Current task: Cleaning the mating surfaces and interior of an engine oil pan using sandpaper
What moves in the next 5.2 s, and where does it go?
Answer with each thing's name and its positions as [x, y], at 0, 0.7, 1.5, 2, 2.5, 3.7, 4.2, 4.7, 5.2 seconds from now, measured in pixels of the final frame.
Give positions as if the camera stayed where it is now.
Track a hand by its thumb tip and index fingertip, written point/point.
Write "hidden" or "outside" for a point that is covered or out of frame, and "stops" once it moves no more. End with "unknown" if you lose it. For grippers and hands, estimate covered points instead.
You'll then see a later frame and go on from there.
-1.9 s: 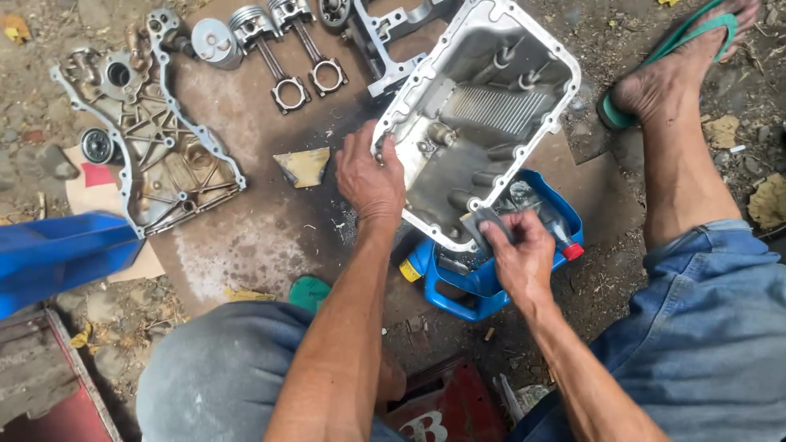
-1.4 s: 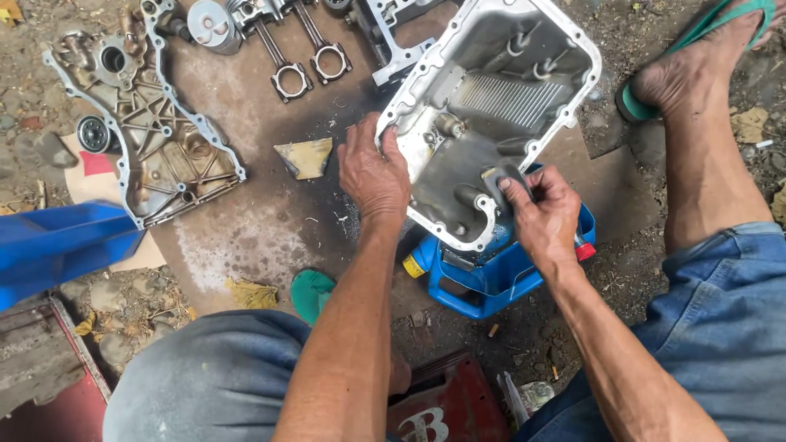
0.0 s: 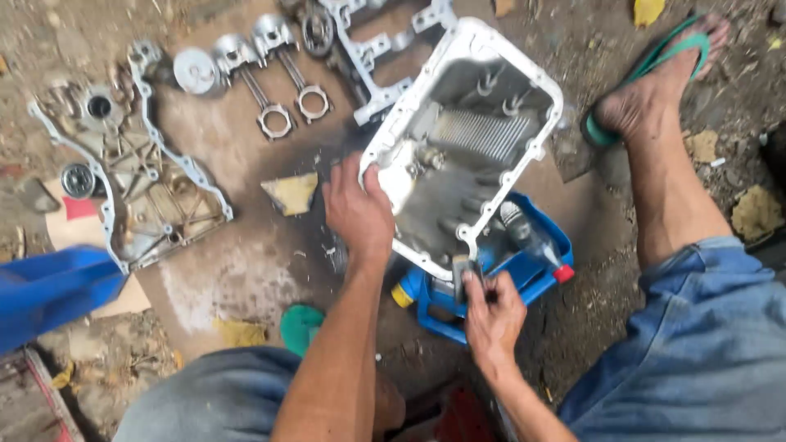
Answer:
silver aluminum oil pan: [462, 145] [465, 163] [463, 154] stops
folded gray sandpaper piece: [465, 274] [466, 279] [473, 235] [468, 279] [478, 221] [494, 212] [524, 173] [490, 212] [529, 164]
left hand: [373, 170]/[364, 157] [379, 179]/[372, 174] [375, 170]/[365, 161] [376, 171]/[365, 162] stops
right hand: [470, 276]/[484, 300] [468, 278]/[478, 301] [478, 233]/[495, 254] [471, 279]/[484, 301] [484, 218]/[502, 241] [497, 213]/[511, 230] [526, 166]/[546, 189] [492, 210]/[512, 231] [531, 162]/[552, 182]

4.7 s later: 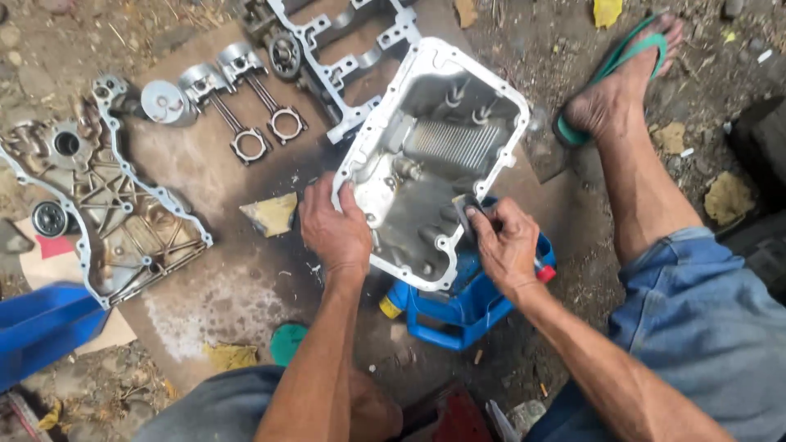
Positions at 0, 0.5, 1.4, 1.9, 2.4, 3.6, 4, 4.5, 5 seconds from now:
folded gray sandpaper piece: [467, 211] [501, 162] [454, 269] [446, 234] [453, 272] [454, 235] [453, 247] [453, 270] [461, 243]
right hand: [468, 209]/[489, 229] [502, 160]/[524, 178] [454, 267]/[475, 287] [447, 230]/[469, 250] [453, 270]/[476, 287] [458, 232]/[476, 252] [454, 247]/[471, 269] [459, 267]/[474, 287] [462, 238]/[479, 261]

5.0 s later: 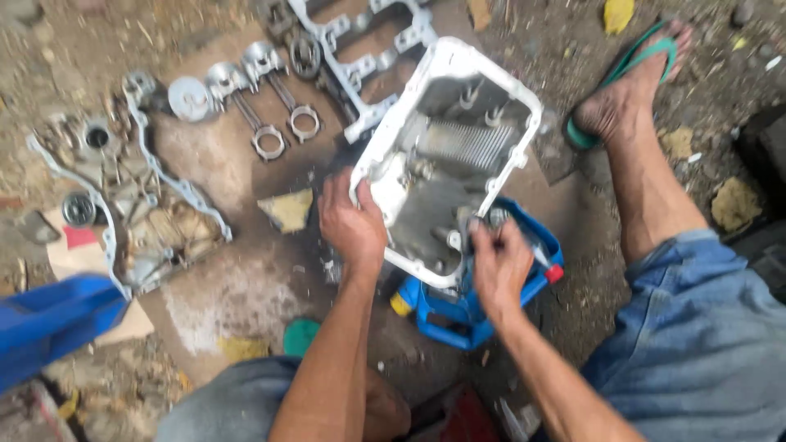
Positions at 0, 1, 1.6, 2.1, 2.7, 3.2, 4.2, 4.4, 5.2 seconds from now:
folded gray sandpaper piece: [470, 231] [510, 170] [525, 164] [540, 132] [536, 133] [532, 132] [523, 230] [511, 223] [471, 236]
right hand: [471, 226]/[487, 249] [512, 167]/[527, 188] [530, 158]/[546, 179] [545, 127]/[563, 144] [545, 127]/[562, 144] [541, 126]/[559, 145] [532, 229]/[545, 248] [513, 213]/[525, 233] [472, 235]/[492, 253]

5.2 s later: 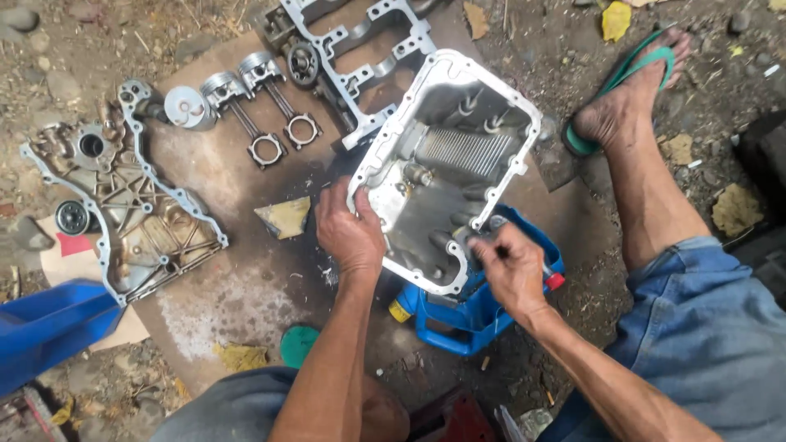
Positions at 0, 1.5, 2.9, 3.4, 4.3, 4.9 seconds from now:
folded gray sandpaper piece: [468, 243] [493, 191] [517, 162] [516, 171] [505, 211] [527, 138]
right hand: [469, 241]/[489, 259] [489, 191]/[515, 207] [519, 156]/[533, 178] [519, 168]/[535, 188] [507, 204]/[522, 228] [529, 134]/[550, 151]

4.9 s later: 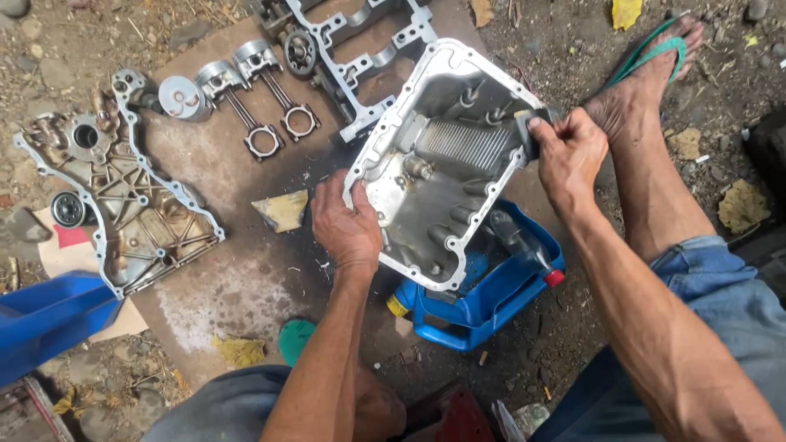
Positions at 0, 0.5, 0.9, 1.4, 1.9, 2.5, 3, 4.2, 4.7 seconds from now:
folded gray sandpaper piece: [531, 128] [467, 208] [468, 209] [461, 251] [461, 254] [457, 271] [453, 227] [458, 252] [460, 267]
right hand: [533, 123]/[554, 141] [473, 204]/[496, 223] [470, 210]/[497, 221] [460, 246]/[483, 266] [460, 253]/[482, 267] [464, 270]/[479, 290] [454, 225]/[478, 243] [461, 250]/[480, 269] [463, 263]/[482, 282]

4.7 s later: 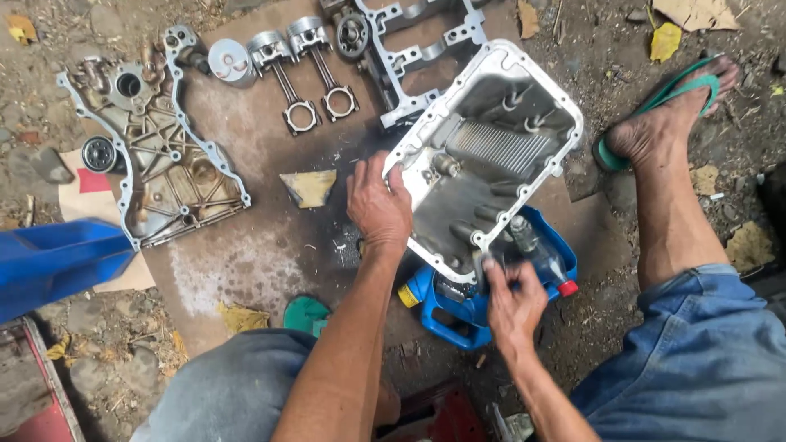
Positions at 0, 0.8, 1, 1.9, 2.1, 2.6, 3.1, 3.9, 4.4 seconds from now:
folded gray sandpaper piece: [483, 266] [488, 264] [489, 259] [486, 260] [475, 283] [488, 241] [481, 275] [494, 240] [481, 288]
right hand: [486, 263]/[502, 285] [481, 266]/[501, 273] [485, 257]/[500, 273] [485, 257]/[502, 278] [471, 284]/[487, 305] [492, 238]/[507, 264] [486, 275]/[498, 294] [494, 238]/[510, 258] [477, 284]/[488, 309]

